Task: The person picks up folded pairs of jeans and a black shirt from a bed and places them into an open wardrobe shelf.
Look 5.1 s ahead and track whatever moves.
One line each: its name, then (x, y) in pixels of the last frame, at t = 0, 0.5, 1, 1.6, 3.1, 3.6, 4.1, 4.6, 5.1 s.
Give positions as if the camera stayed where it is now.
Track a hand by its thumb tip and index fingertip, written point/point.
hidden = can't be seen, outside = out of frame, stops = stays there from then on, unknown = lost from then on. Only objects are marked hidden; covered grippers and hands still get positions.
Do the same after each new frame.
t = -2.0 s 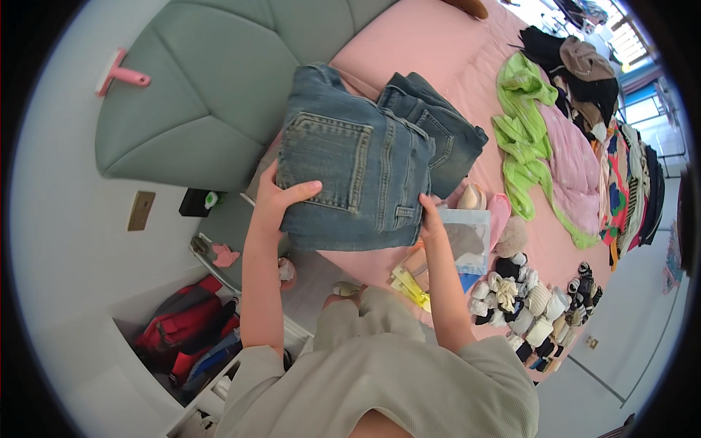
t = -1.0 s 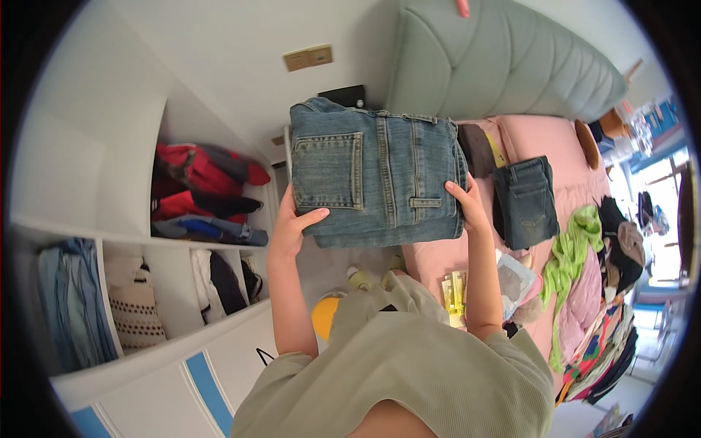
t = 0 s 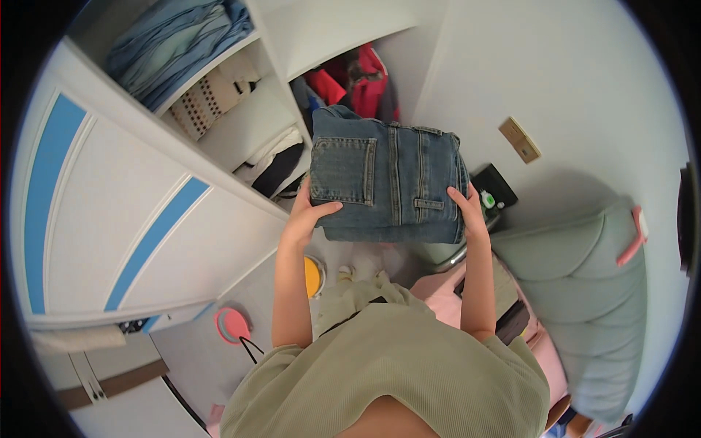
folded blue jeans with square pocket: (388, 178) (322, 168) (285, 152) (263, 151) (242, 130) stops
left hand: (339, 205)/(326, 170) (287, 200)/(273, 179) (257, 180)/(252, 171) (244, 186)/(237, 182) (270, 168)/(249, 152) (264, 161)/(254, 146) (260, 178)/(259, 169) (282, 182)/(283, 173) (353, 185)/(359, 177)
right hand: (448, 188)/(449, 175) (379, 161)/(379, 150) (330, 140)/(334, 133) (299, 135)/(300, 128) (284, 147)/(264, 129) (288, 152)/(275, 138) (286, 154)/(281, 151) (328, 173)/(325, 168) (398, 203)/(395, 195)

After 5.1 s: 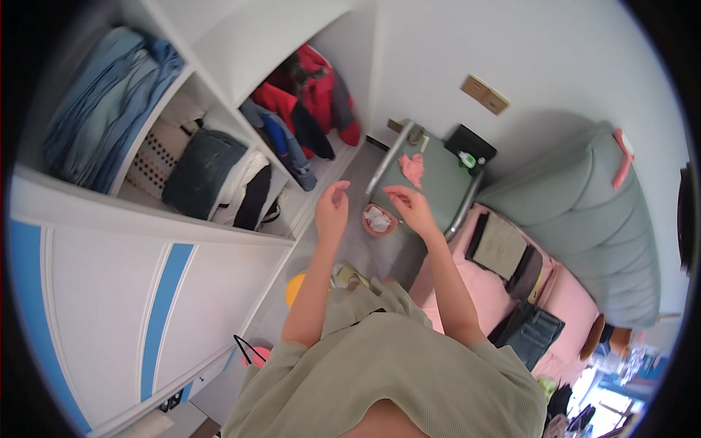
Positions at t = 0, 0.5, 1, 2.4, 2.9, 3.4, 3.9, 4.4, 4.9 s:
folded dark blue jeans with pointed pocket: (531, 334) (531, 334) (531, 334) (531, 334) (523, 344) (525, 344) (528, 356) (535, 367) (538, 338)
left hand: (344, 194)/(347, 183) (446, 238)/(452, 232) (469, 271)/(476, 269) (516, 324)/(528, 306) (527, 320)/(541, 301) (528, 317)/(536, 304) (532, 326)/(536, 314) (528, 333)/(532, 318) (520, 308)/(522, 287)
right hand: (394, 197)/(388, 189) (470, 255)/(468, 246) (474, 296)/(474, 289) (486, 367)/(490, 365) (484, 363)/(482, 371) (495, 366)/(490, 370) (492, 384)/(493, 383) (500, 407)/(507, 399) (512, 390)/(520, 378)

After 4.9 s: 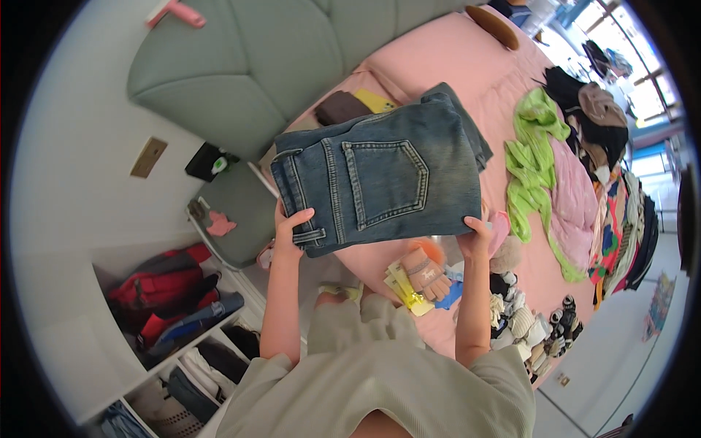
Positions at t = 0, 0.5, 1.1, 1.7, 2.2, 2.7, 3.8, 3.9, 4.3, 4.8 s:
folded dark blue jeans with pointed pocket: (378, 178) (236, 246) (173, 296) (159, 313) (175, 363) (183, 395) (167, 405) (168, 405) (183, 403) (184, 404)
left hand: (310, 210)/(301, 187) (201, 287)/(196, 257) (186, 334)/(176, 314) (193, 348)/(189, 349) (212, 382)/(214, 388) (212, 400)/(219, 408) (179, 413)/(186, 430) (179, 417)/(185, 433) (203, 411)/(194, 423) (210, 398)/(200, 414)
right hand: (466, 220)/(464, 189) (363, 243)/(351, 211) (243, 255)/(229, 232) (185, 260)/(170, 255) (181, 324)/(170, 324) (184, 362)/(173, 364) (167, 384)/(160, 388) (167, 386)/(160, 389) (176, 374)/(170, 370) (185, 373)/(176, 385)

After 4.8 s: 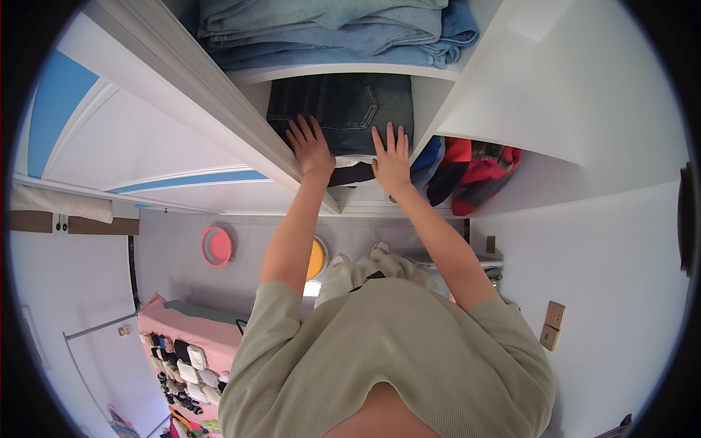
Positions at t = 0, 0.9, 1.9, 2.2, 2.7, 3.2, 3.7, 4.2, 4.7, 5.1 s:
left hand: (325, 153)/(313, 117) (339, 172)/(340, 142) (339, 194)/(336, 176) (331, 204)/(335, 190) (382, 256)/(393, 247) (404, 342)/(415, 342) (383, 414)/(390, 418) (359, 429)/(361, 431) (358, 427)/(360, 429) (371, 432)/(380, 437)
right hand: (380, 156)/(375, 128) (381, 178)/(380, 142) (377, 209)/(386, 185) (379, 237)/(391, 217) (403, 298)/(417, 287) (401, 371)/(415, 368) (365, 425)/(374, 426) (329, 433)/(334, 434) (323, 430)/(327, 432) (329, 425)/(324, 425)

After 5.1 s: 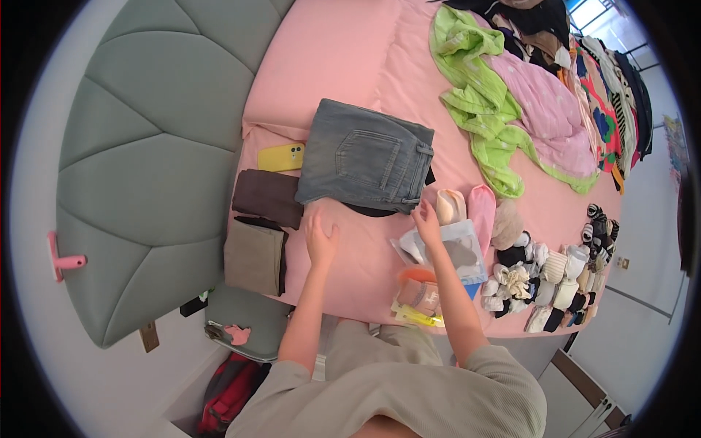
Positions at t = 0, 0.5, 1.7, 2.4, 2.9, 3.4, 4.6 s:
folded gray-blue jeans: (367, 157) (370, 157) (366, 211) (358, 286) (321, 360) (290, 396) outside
left hand: (335, 225)/(322, 207) (327, 168)/(306, 152) (313, 218)/(310, 200) (308, 312)/(292, 282) (297, 381)/(274, 354) (290, 409)/(267, 387) outside
right hand: (412, 211)/(423, 199) (409, 194)/(421, 189) (423, 229)/(423, 211) (448, 271)/(444, 236) (422, 304)/(408, 258) (366, 342)/(343, 296) (254, 429)/(235, 411)

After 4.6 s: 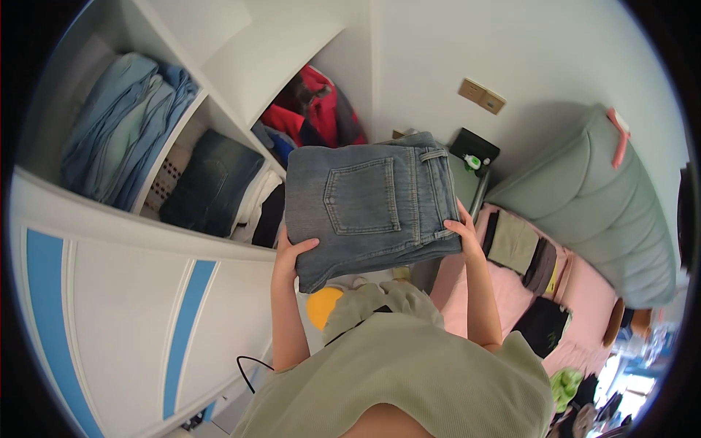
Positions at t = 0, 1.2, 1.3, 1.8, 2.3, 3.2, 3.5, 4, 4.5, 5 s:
folded gray-blue jeans: (371, 208) (328, 208) (325, 207) (308, 195) (291, 176) (244, 149) (221, 166) (216, 179) stops
left hand: (316, 240)/(301, 214) (322, 281)/(278, 265) (319, 278)/(274, 261) (318, 252)/(269, 235) (306, 226)/(258, 212) (228, 175)/(189, 164) (196, 197)/(166, 184) (210, 212)/(190, 200) (241, 210)/(213, 197) (233, 217)/(209, 189)
right hand: (446, 222)/(447, 193) (388, 174)/(369, 148) (386, 178)/(366, 146) (364, 187)/(348, 147) (340, 188)/(330, 143) (261, 145)/(247, 115) (237, 142)/(226, 124) (238, 140)/(230, 122) (257, 172)/(234, 156) (255, 157)/(227, 164)

